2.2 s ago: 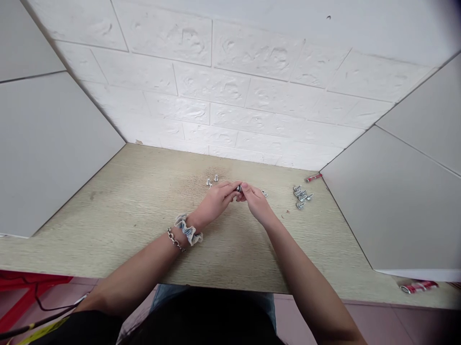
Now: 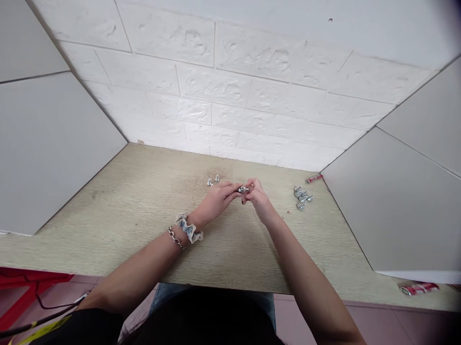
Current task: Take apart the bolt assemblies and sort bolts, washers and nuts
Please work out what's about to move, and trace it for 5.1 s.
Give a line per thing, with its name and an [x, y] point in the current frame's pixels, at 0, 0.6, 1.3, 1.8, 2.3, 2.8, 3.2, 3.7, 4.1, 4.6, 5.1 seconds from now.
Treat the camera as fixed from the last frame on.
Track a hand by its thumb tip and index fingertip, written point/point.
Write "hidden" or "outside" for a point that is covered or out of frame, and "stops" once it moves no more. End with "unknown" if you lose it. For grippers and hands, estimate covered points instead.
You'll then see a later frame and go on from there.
right hand: [244, 189]/[247, 188] [247, 184]/[245, 192] [244, 191]/[245, 188] [247, 188]/[246, 187] [248, 182]/[245, 188] [249, 179]/[245, 187] [246, 183]/[243, 191] [244, 183]/[243, 192] [243, 186]/[246, 177] [248, 180]/[252, 199] [243, 187]/[240, 189]

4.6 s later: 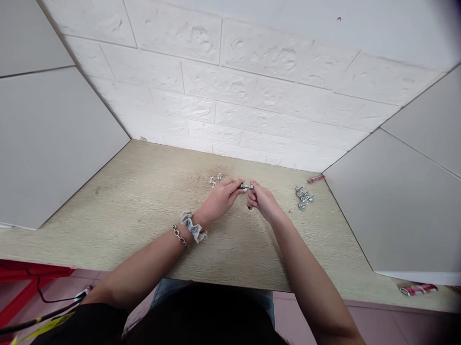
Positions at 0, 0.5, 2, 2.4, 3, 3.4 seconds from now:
silver bolt: [245, 186] [243, 182] [237, 175] [239, 177] stops
silver hex nut: [251, 187] [248, 184] [273, 190] stops
silver flat washer: [243, 186] hidden [232, 175] [234, 177] stops
left hand: [243, 190]/[246, 182] [239, 187]/[242, 180] [236, 178]/[238, 174] stops
right hand: [250, 178]/[254, 197] [246, 186]/[242, 188] [276, 192]/[271, 195] [272, 193]/[268, 193] stops

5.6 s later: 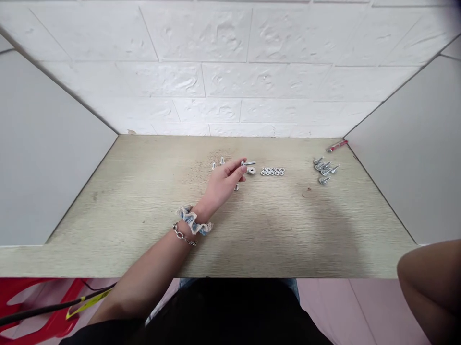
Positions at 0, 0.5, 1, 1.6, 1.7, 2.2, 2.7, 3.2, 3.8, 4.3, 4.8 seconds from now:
silver bolt: [249, 163] [250, 163] [246, 158] [251, 170] [252, 170] [254, 172] [239, 159] [232, 153] [234, 156] hidden hidden
silver flat washer: [243, 164] [245, 164] [241, 161] [249, 170] [249, 170] [251, 172] [264, 162] [249, 170] stops
left hand: [247, 167]/[248, 159] [248, 167]/[249, 161] [241, 162]/[247, 164] [251, 170]/[250, 176] [251, 170]/[251, 178] [255, 171]/[251, 183] [239, 160]/[243, 164] [231, 155]/[235, 159] [235, 157]/[239, 160] [238, 164]/[239, 162] [238, 181]/[217, 140]

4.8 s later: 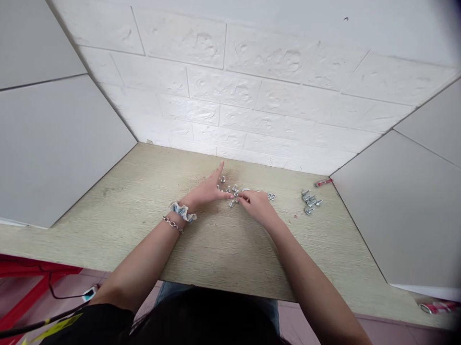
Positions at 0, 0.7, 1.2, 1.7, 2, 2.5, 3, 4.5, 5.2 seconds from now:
left hand: [234, 198]/[222, 161] [237, 209]/[235, 172] [240, 206]/[242, 190] [240, 200]/[242, 194] [239, 201]/[244, 190] [238, 201]/[243, 192] [236, 199]/[244, 191] [240, 208]/[244, 190] [239, 210]/[242, 188]
right hand: [239, 198]/[237, 202] [237, 207]/[245, 210] [238, 201]/[238, 203] [241, 199]/[238, 203] [241, 198]/[238, 191] [241, 198]/[236, 192] [240, 197]/[235, 193] [241, 199]/[231, 196] [243, 202]/[243, 206]

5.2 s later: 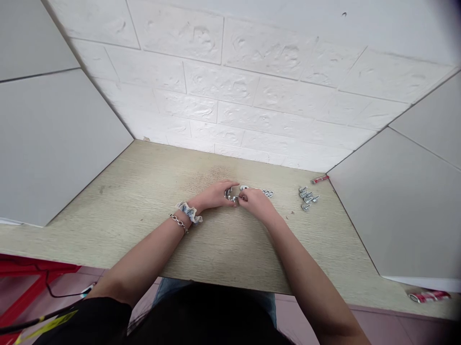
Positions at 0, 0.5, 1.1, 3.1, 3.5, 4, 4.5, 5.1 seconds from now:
left hand: [237, 207]/[240, 185] [234, 207]/[237, 183] [239, 204]/[241, 195] [227, 202]/[229, 196] stops
right hand: [241, 199]/[241, 203] [239, 197]/[235, 198] [235, 202]/[238, 205] [231, 202]/[233, 201] [230, 201]/[232, 201] [229, 198]/[228, 197] [229, 198]/[228, 196] [253, 184]/[251, 185]

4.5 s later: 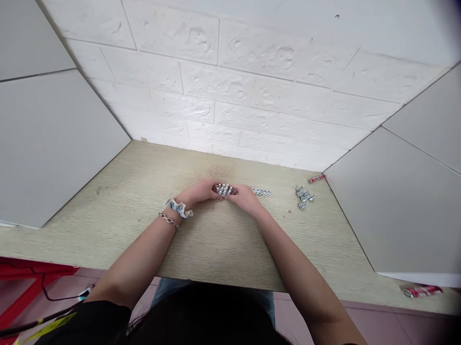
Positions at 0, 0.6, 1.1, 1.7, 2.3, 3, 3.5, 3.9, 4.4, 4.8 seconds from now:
bolt with washer and nut: [302, 204] [302, 204] [300, 204] [264, 189] [240, 187] [240, 189] [241, 186] [241, 189] stops
right hand: [226, 197]/[226, 195] [251, 184]/[249, 184] [298, 204]/[302, 203] [268, 189]/[267, 191] [244, 183]/[242, 193] [242, 185]/[241, 189] [245, 185]/[246, 184] [242, 190]/[242, 189] [242, 189]/[241, 194] [242, 189]/[245, 197]

